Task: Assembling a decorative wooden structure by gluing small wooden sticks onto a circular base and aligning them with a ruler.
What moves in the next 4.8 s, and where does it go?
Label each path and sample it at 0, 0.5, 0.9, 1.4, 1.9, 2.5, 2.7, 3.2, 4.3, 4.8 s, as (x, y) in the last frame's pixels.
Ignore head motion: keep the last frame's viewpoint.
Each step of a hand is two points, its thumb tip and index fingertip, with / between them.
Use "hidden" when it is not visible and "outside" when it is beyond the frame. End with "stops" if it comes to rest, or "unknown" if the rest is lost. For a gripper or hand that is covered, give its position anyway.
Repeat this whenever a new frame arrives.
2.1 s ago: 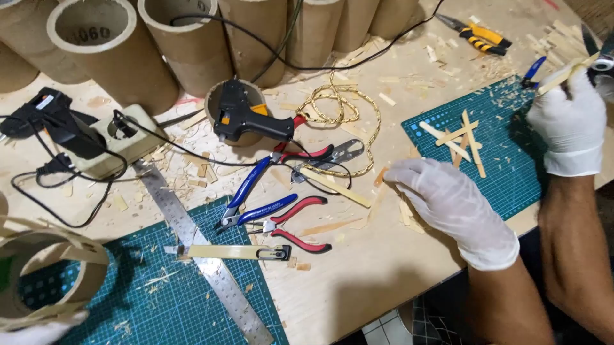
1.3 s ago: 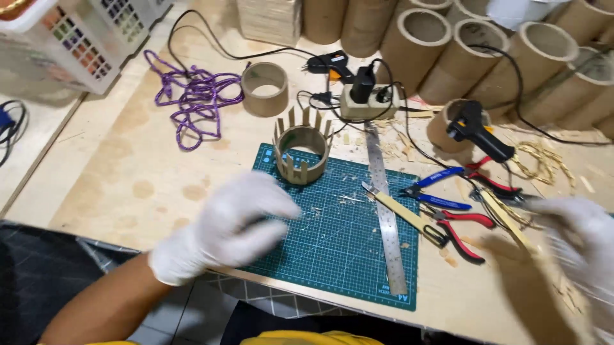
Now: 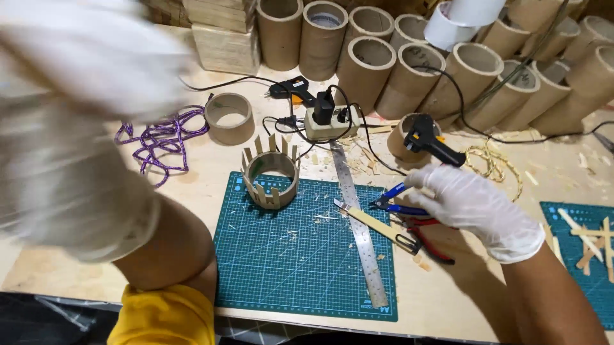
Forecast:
small orange-brown wooden stick: (231, 51) (131, 31) (220, 5) (325, 63) (365, 148) (377, 155) (371, 147) (357, 102) (359, 101) (364, 100)
pale yellow utility knife: (378, 226) (375, 223) (393, 160) (406, 123) (469, 160) (487, 155) (466, 140) (417, 136) (394, 118) (393, 120)
left hand: (128, 94)/(191, 89) (99, 45)/(123, 56) (214, 23)/(240, 37) (312, 83)/(328, 109) (334, 128)/(350, 140) (364, 148)/(352, 174) (358, 125)/(360, 165) (339, 107)/(340, 146) (350, 110)/(358, 146) (356, 108)/(350, 149)
right hand: (410, 196)/(405, 183) (381, 235)/(373, 217) (404, 171)/(381, 158) (418, 145)/(385, 95) (387, 144)/(390, 136) (414, 159)/(396, 155) (410, 141)/(392, 140) (388, 145)/(376, 95) (397, 125)/(370, 99) (399, 128)/(370, 105)

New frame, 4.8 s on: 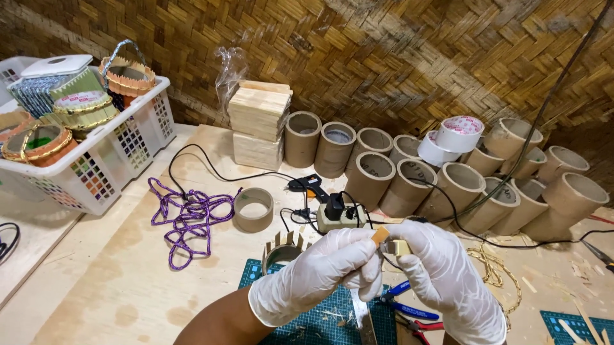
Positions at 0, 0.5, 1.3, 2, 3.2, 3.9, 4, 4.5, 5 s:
small orange-brown wooden stick: (379, 237) (378, 223) (368, 219) (374, 230) (377, 227) (379, 237) (378, 237) (374, 234) (380, 240)
pale yellow utility knife: (401, 248) (406, 231) (403, 235) (401, 245) (402, 237) (405, 248) (405, 247) (400, 244) (410, 251)
left hand: (373, 242)/(369, 274) (372, 229)/(374, 262) (363, 224)/(368, 253) (371, 237)/(371, 265) (374, 233)/(370, 264) (374, 242)/(373, 272) (373, 242)/(373, 272) (369, 241)/(369, 272) (374, 246)/(373, 277)
right hand: (406, 258)/(382, 231) (409, 237)/(399, 226) (408, 242)/(385, 232) (404, 247)/(383, 241) (404, 241)/(393, 239) (405, 254)/(392, 240) (406, 254)/(390, 242) (399, 247)/(388, 248) (417, 254)/(400, 239)

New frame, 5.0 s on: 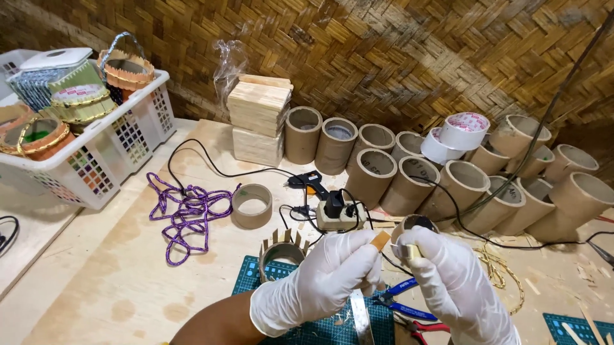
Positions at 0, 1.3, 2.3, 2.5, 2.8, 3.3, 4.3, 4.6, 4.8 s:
small orange-brown wooden stick: (380, 241) (378, 251) (373, 210) (383, 233) (393, 241) (401, 261) hidden hidden hidden
pale yellow utility knife: (412, 252) (404, 259) (400, 220) (423, 209) (443, 244) (439, 258) (495, 266) (513, 269) (526, 271)
left hand: (374, 247)/(373, 279) (375, 258)/(365, 291) (367, 238)/(351, 256) (384, 241)/(372, 270) (388, 246)/(388, 241) (393, 267)/(405, 261) unknown
right hand: (419, 256)/(402, 240) (407, 264)/(392, 262) (409, 217)/(402, 222) (430, 205)/(415, 220) (403, 240)/(399, 231) (419, 263)/(398, 254) (504, 238)/(476, 234) (486, 263)/(461, 243) (485, 280)/(469, 250)

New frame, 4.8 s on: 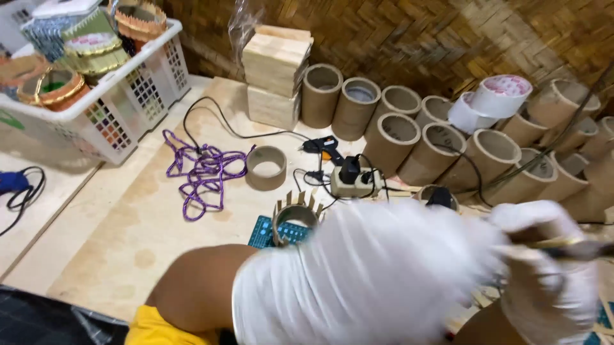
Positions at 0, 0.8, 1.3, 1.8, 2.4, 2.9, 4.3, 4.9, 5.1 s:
small orange-brown wooden stick: hidden (401, 216) (383, 196) (382, 197) (384, 210) (417, 258) (387, 203) (389, 205) (382, 201)
pale yellow utility knife: (561, 249) (460, 217) (416, 205) (407, 211) (407, 215) (476, 169) (413, 209) (439, 207) (411, 215)
left hand: (448, 254)/(470, 240) (399, 222)/(397, 240) (379, 203)/(381, 228) (377, 204)/(380, 229) (382, 217)/(384, 243) (406, 243)/(402, 290) (383, 211)/(382, 239) (385, 214)/(387, 242) (380, 207)/(381, 234)
right hand: (513, 255)/(495, 224) (419, 214)/(414, 204) (418, 214)/(393, 203) (412, 218)/(390, 200) (407, 221)/(400, 213) (470, 171)/(454, 179) (412, 217)/(408, 201) (441, 203)/(422, 219) (409, 217)/(405, 225)

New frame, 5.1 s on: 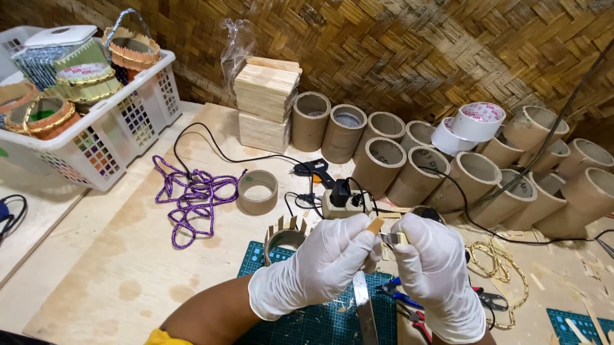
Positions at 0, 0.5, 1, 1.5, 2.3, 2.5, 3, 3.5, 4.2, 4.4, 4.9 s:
small orange-brown wooden stick: (374, 226) (376, 227) (376, 222) (374, 210) (379, 230) (379, 231) (379, 222) (379, 229) (374, 225) (373, 221) (396, 260)
pale yellow utility knife: (402, 239) (401, 239) (405, 229) (402, 217) (400, 241) (401, 239) (406, 229) (428, 203) (400, 235) (398, 231) (423, 198)
left hand: (372, 232)/(375, 258) (373, 234)/(377, 258) (374, 230)/(377, 259) (373, 216)/(372, 243) (374, 226)/(367, 266) (374, 231)/(367, 268) (374, 225)/(366, 259) (376, 233)/(363, 263) (374, 229)/(376, 259) (373, 228)/(375, 255) (394, 262)/(388, 291)
right hand: (401, 241)/(397, 248) (399, 242)/(400, 249) (400, 234)/(404, 227) (399, 219)/(402, 217) (399, 244)/(396, 248) (398, 245)/(394, 242) (399, 233)/(405, 228) (420, 202)/(422, 219) (399, 239)/(388, 242) (396, 237)/(392, 237) (418, 206)/(416, 218)

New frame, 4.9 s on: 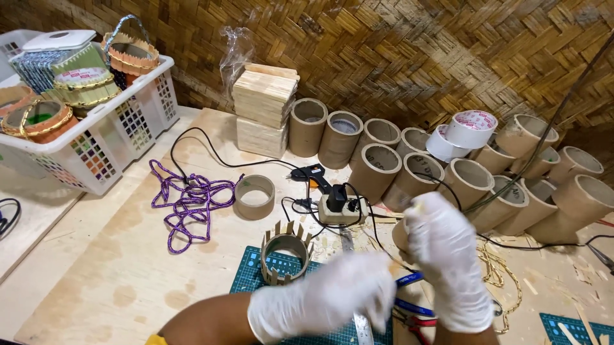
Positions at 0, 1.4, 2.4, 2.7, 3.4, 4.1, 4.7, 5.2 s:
small orange-brown wooden stick: (392, 267) (389, 246) (372, 245) (362, 232) (382, 247) (384, 245) (383, 245) (407, 286)
pale yellow utility knife: (418, 206) (429, 254) (419, 286) (418, 265) (419, 279) (403, 248) (404, 251) (455, 199)
left hand: (391, 270)/(385, 299) (379, 250)/(374, 268) (361, 246)/(365, 259) (353, 237)/(356, 249) (372, 251)/(372, 270) (374, 252)/(372, 282) (376, 251)/(374, 283) (396, 291)/(394, 331)
right hand: (414, 214)/(412, 225) (404, 237)/(389, 231) (417, 284)/(421, 286) (411, 272)/(429, 266) (397, 251)/(401, 248) (407, 250)/(382, 241) (404, 256)/(388, 245) (454, 205)/(442, 205)

